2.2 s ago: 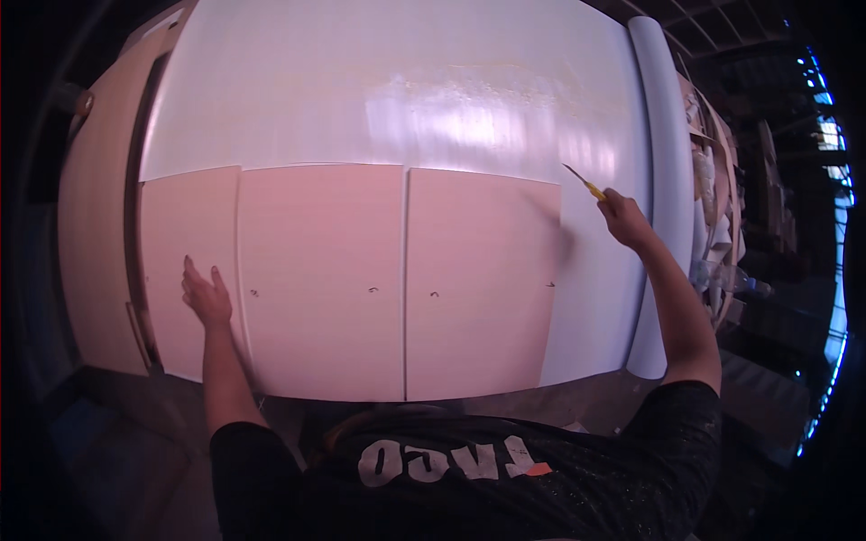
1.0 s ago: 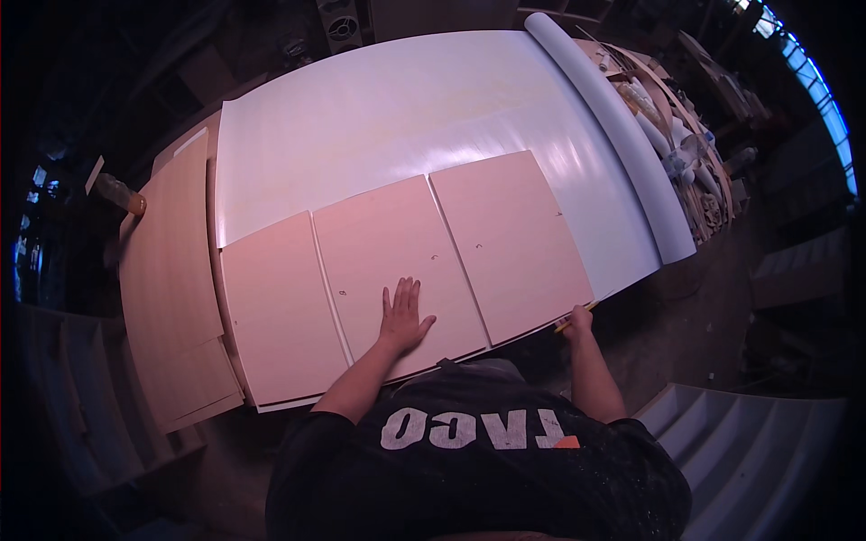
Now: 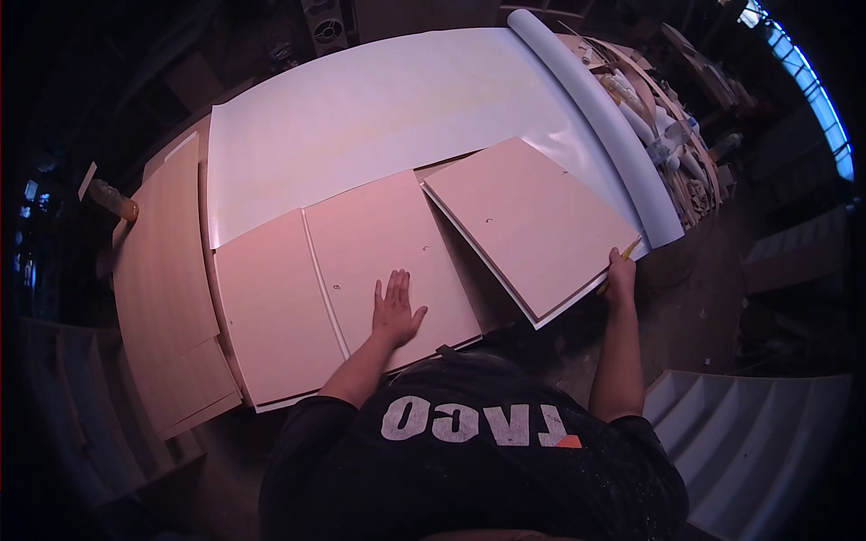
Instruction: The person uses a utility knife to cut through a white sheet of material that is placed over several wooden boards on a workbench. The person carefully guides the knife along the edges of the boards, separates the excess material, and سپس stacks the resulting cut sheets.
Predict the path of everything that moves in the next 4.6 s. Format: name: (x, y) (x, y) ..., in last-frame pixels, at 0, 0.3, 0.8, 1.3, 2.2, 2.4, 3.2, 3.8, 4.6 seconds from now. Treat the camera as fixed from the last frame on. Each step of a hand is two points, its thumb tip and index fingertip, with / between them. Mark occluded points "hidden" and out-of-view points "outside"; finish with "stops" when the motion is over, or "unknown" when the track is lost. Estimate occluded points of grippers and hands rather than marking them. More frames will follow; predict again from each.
yellow utility knife: (625, 256) (594, 277) (561, 299) (561, 232) (554, 228) (557, 228) (522, 137) (513, 146) (519, 151)
wooden board with white face: (530, 227) (511, 228) (490, 225) (477, 221) (479, 231) (480, 231) (461, 273) (467, 292) (467, 316)
left hand: (424, 308)/(405, 274) (453, 279)/(441, 270) (471, 263)/(466, 262) (457, 257)/(449, 257) (453, 275)/(449, 274) (453, 276)/(450, 275) (462, 312)/(454, 317) (473, 321)/(465, 322) (477, 333)/(466, 330)
right hand: (614, 247)/(607, 249) (585, 265)/(580, 266) (559, 286)/(548, 289) (568, 241)/(571, 223) (553, 241)/(551, 223) (561, 242)/(554, 223) (528, 138)/(528, 143) (519, 146)/(524, 145) (531, 145)/(531, 148)

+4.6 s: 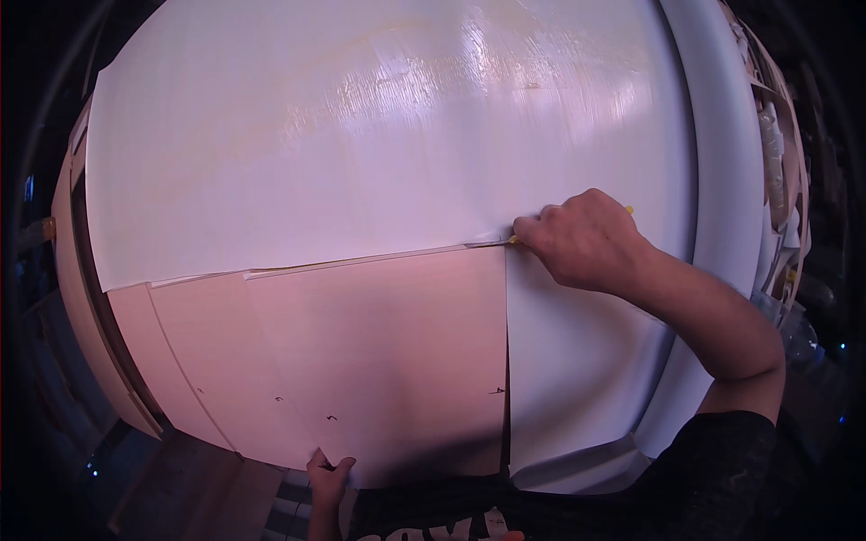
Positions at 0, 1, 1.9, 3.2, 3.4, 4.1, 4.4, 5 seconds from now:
yellow utility knife: (518, 239) (558, 239) outside (444, 498) (449, 479) (439, 442) (450, 449) (444, 453)
wooden board with white face: (382, 372) (381, 362) (295, 495) (271, 531) (296, 480) (298, 359) stops
left hand: (352, 460)/(344, 447) (352, 462)/(342, 449) (339, 499)/(319, 486) (189, 529)/(149, 527) (181, 465)/(140, 439) (190, 344)/(159, 315) (204, 337)/(176, 307) (208, 335)/(183, 313)
right hand: (552, 238)/(552, 239) (572, 253)/(582, 244) outside/(527, 538) (420, 501)/(424, 488) (427, 481)/(430, 474) (426, 454)/(434, 445) (446, 459)/(449, 453) (445, 468)/(449, 462)

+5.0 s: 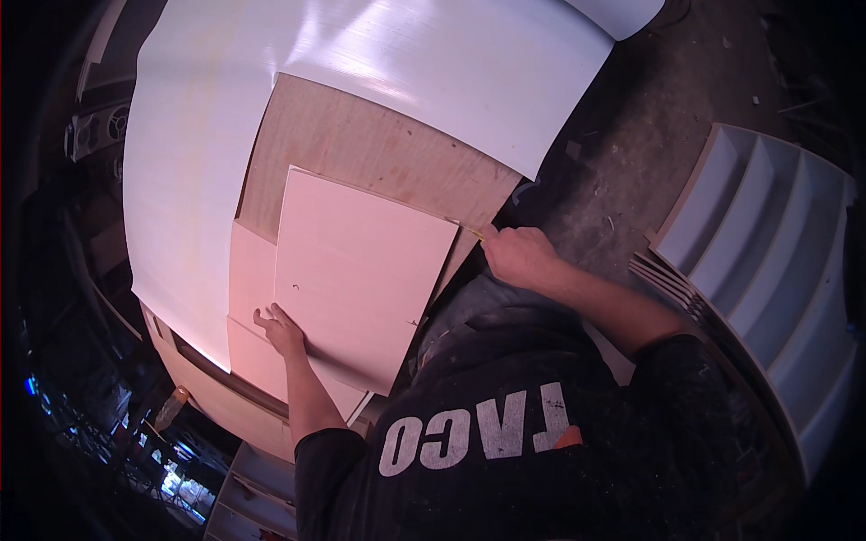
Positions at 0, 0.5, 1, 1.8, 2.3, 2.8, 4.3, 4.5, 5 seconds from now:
yellow utility knife: (478, 234) (482, 232) (488, 235) (490, 236) (429, 178) (405, 205) (305, 435) (303, 420) (338, 361)
wooden board with white face: (359, 275) (355, 278) (356, 276) (357, 276) (340, 298) (343, 457) (333, 488) (311, 471) (293, 426)
left hand: (271, 304)/(256, 310) (266, 307)/(252, 311) (264, 307)/(248, 312) (264, 307)/(247, 313) (261, 338)/(242, 352) (326, 493)/(312, 496) (369, 476)/(359, 462) (349, 456)/(352, 451) (327, 441)/(330, 433)
right hand: (492, 248)/(499, 243) (494, 246)/(500, 238) (503, 249)/(509, 246) (503, 249)/(513, 243) (416, 207)/(420, 172) (408, 256)/(403, 242) (316, 447)/(308, 435) (309, 433)/(303, 424) (337, 373)/(342, 361)

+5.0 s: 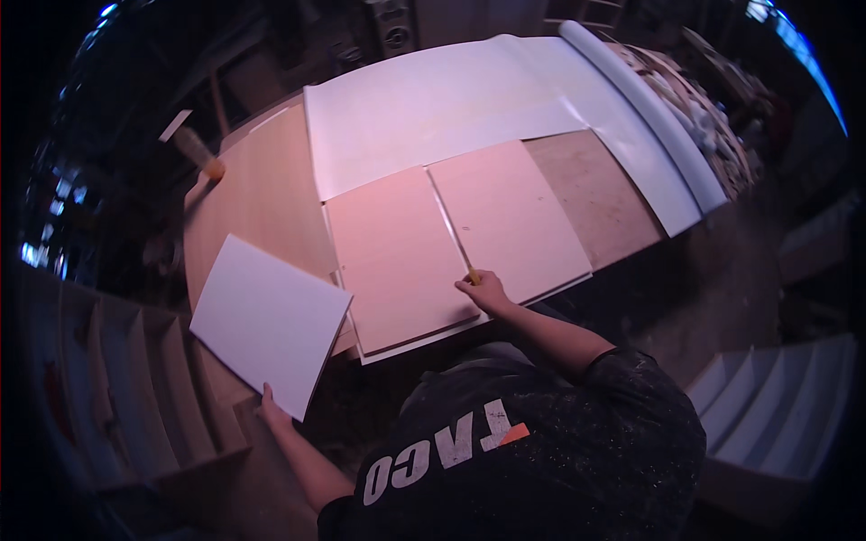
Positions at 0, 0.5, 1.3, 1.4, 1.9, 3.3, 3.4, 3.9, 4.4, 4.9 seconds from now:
yellow utility knife: (474, 276) (563, 293) (573, 284) (573, 284) (584, 292) (599, 190) (545, 199) (524, 220) (561, 215) (418, 224)
wooden board with white face: (268, 322) (279, 328) (294, 296) stops
wooden board with white face: (509, 219) (508, 225) (525, 226) (525, 225) (540, 231) (571, 167) (542, 174) (451, 222) (472, 221) (336, 303)
left hand: (266, 383)/(270, 384) (252, 376)/(225, 387) (496, 307)/(481, 267) (497, 307)/(482, 267) (510, 314)/(503, 266) (501, 98)/(497, 127) (471, 62)/(480, 110) (399, 204)/(408, 198) (416, 237)/(421, 213) (298, 364)/(303, 353)
right hand: (459, 286)/(466, 285) (545, 281)/(548, 290) (559, 275)/(563, 287) (558, 276)/(561, 287) (569, 285)/(570, 296) (582, 193)/(595, 199) (538, 204)/(554, 202) (500, 249)/(506, 232) (546, 228)/(537, 227) (408, 250)/(404, 251)

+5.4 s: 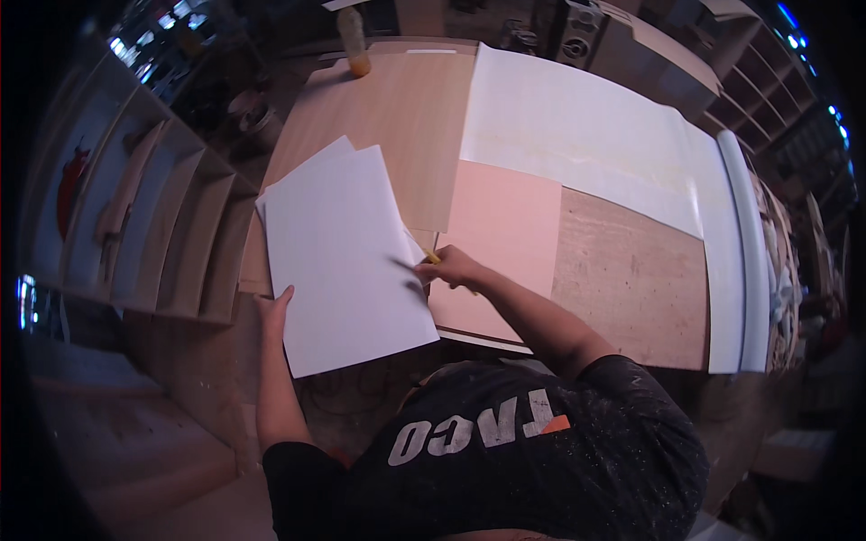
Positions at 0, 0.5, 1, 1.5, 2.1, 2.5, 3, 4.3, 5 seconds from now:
yellow utility knife: (432, 257) (555, 310) (542, 304) (542, 319) (519, 331) (536, 344) (571, 360) (613, 440) (719, 271)
narrower wooden board with white face: (498, 243) (498, 251) (496, 253) (494, 252) (493, 250) (498, 261) (519, 286) (602, 250) (565, 257)
left hand: (295, 283)/(272, 281) (362, 292)/(343, 274) (458, 328)/(452, 335) (447, 316)/(437, 323) (436, 317)/(424, 321) (452, 328)/(449, 325) (433, 345)/(417, 339) (556, 321)/(546, 315) (633, 324)/(621, 316)
right hand: (426, 267)/(435, 273) (541, 315)/(553, 317) (533, 316)/(542, 314) (538, 331)/(534, 328) (516, 343)/(509, 334) (528, 354)/(524, 348) (558, 358)/(554, 369) (612, 448)/(618, 417) (713, 290)/(701, 252)

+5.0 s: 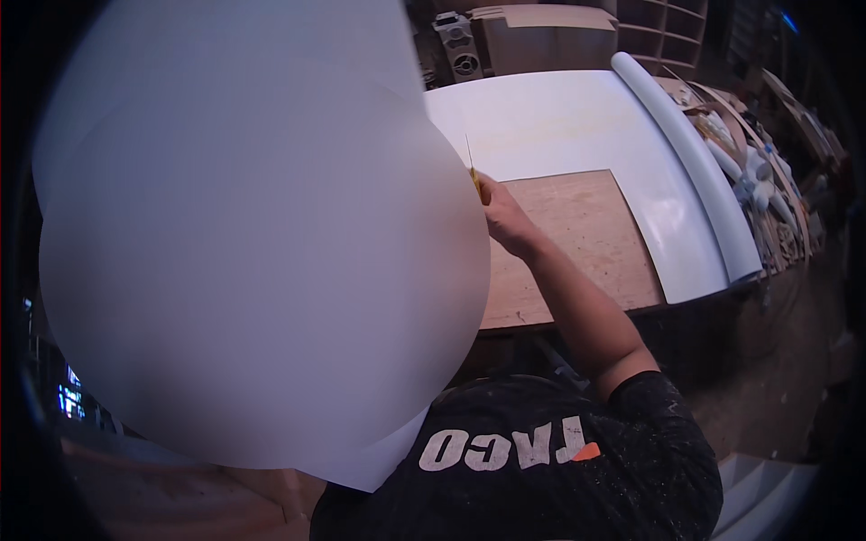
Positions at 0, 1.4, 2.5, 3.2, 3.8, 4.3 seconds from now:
yellow utility knife: (476, 180) (502, 311) (637, 371) (755, 297) (756, 251) (749, 284)
narrower wooden board with white face: (250, 243) (433, 276) (439, 261) stops
left hand: (454, 277)/(461, 276) (384, 262)/(393, 266) (614, 392)/(628, 370) (753, 311)/(748, 287) (756, 267)/(747, 244) (754, 305)/(744, 282)
right hand: (454, 201)/(453, 177) (487, 325)/(498, 326) (626, 366)/(630, 372) (707, 413)/(703, 418) (773, 313)/(772, 315) (774, 199)/(774, 198)

